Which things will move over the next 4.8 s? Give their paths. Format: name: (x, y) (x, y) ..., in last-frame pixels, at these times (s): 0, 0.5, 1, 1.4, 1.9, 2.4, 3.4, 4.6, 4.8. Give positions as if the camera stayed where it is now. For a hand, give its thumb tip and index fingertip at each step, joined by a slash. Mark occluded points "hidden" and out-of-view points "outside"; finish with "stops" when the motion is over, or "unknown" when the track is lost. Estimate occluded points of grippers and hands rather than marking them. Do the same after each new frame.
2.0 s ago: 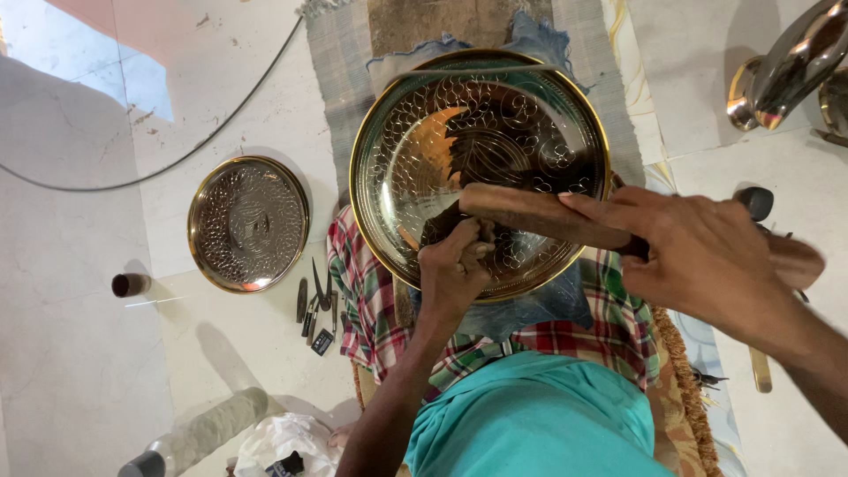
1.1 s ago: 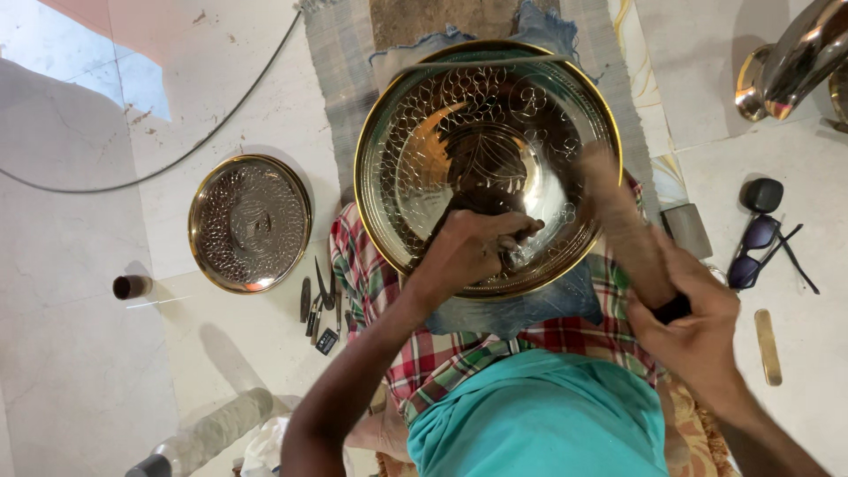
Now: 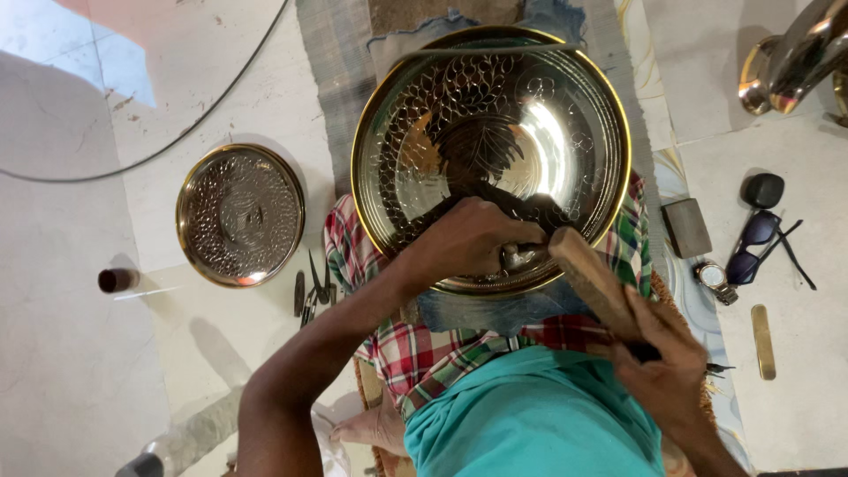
wooden mallet stick: (625, 325) (625, 237) (626, 241) (615, 244) (634, 285) (623, 343) (678, 218) (613, 239) (599, 226)
small metal chisel: (533, 248) (501, 229) (505, 225) (506, 237) (517, 240) (539, 257) (468, 195) (490, 233) (472, 235)
large engraved brass plate: (490, 160) (490, 160) (490, 160) (490, 160) (490, 160) (490, 160) (518, 151) (503, 159) (503, 159)
left hand: (510, 250)/(548, 245) (482, 257)/(499, 218) (481, 237)/(504, 209) (488, 245)/(514, 219) (492, 251)/(531, 228) (526, 250)/(559, 256) (463, 204)/(465, 183) (464, 252)/(492, 219) (460, 263)/(467, 225)
right hand: (615, 346)/(629, 292) (645, 274)/(615, 186) (619, 276)/(630, 204) (637, 280)/(617, 218) (643, 323)/(632, 254) (618, 370)/(639, 328) (623, 247)/(640, 242) (607, 270)/(597, 191) (611, 258)/(568, 185)

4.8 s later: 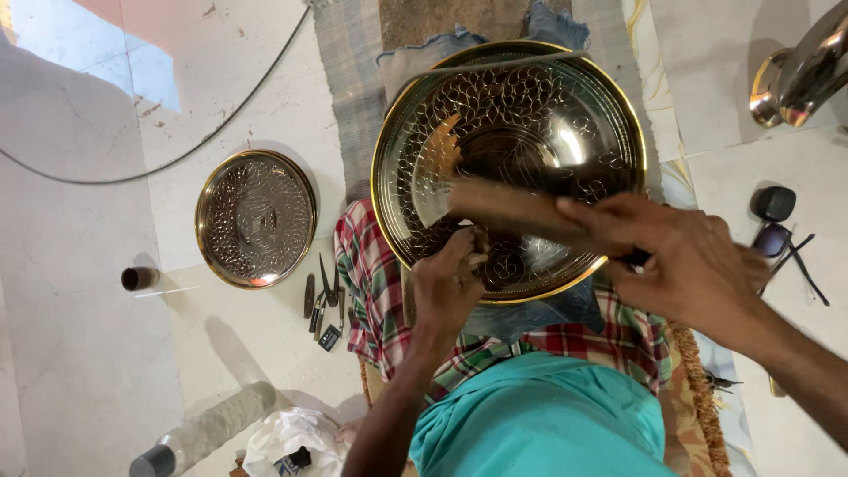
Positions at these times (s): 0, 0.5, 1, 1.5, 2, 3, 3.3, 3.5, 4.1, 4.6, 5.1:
wooden mallet stick: (603, 236) (578, 238) (601, 247) (608, 309) (616, 358) (568, 236) (569, 237) (577, 223) (612, 260) (637, 363) (641, 303)
small metal chisel: (478, 242) (480, 242) (478, 256) (497, 258) (515, 269) (476, 255) (476, 255) (476, 256) (494, 256) (517, 278) (508, 265)
left hand: (466, 270)/(473, 232) (461, 257)/(482, 234) (466, 264)/(487, 235) (480, 259)/(516, 245) (499, 280)/(538, 265) (455, 262)/(469, 249) (459, 266)/(473, 247) (457, 276)/(473, 249) (474, 279)/(496, 250) (493, 283)/(535, 272) (475, 274)/(518, 254)
right hand: (615, 268)/(572, 195) (593, 271)/(555, 198) (605, 284)/(571, 223) (612, 346)/(616, 277) (603, 376)/(626, 321) (590, 273)/(538, 200) (590, 270)/(544, 203) (600, 260)/(552, 188) (626, 311)/(593, 238) (613, 369)/(630, 317) (626, 338)/(647, 269)

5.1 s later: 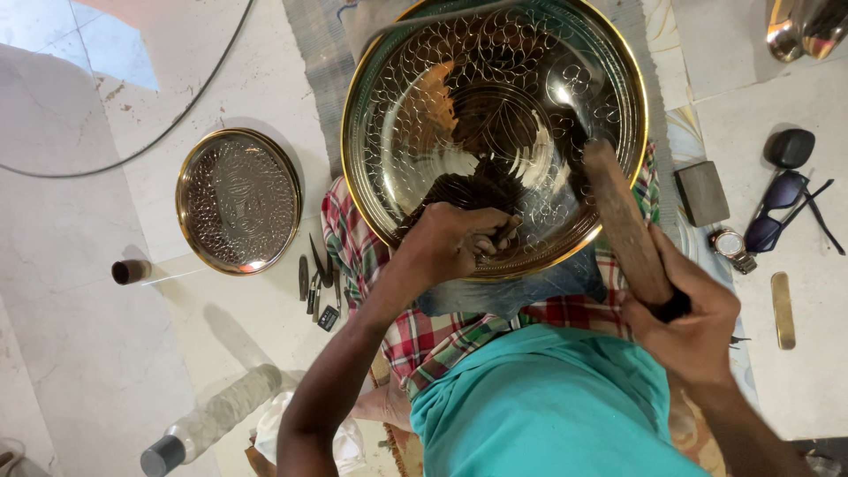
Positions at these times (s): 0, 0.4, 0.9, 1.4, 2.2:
wooden mallet stick: (645, 265) (610, 218) (580, 168) (577, 204) (591, 184)
small metal chisel: (505, 233) (484, 224) (464, 236) stops
left hand: (470, 245)/(515, 221) (469, 251)/(487, 221) (448, 250)/(460, 226) (448, 240)/(457, 230) (453, 244)/(460, 235)
right hand: (629, 301)/(651, 229) (620, 258)/(589, 173) (592, 214)/(537, 125) (593, 237)/(523, 171) (588, 223)/(506, 157)

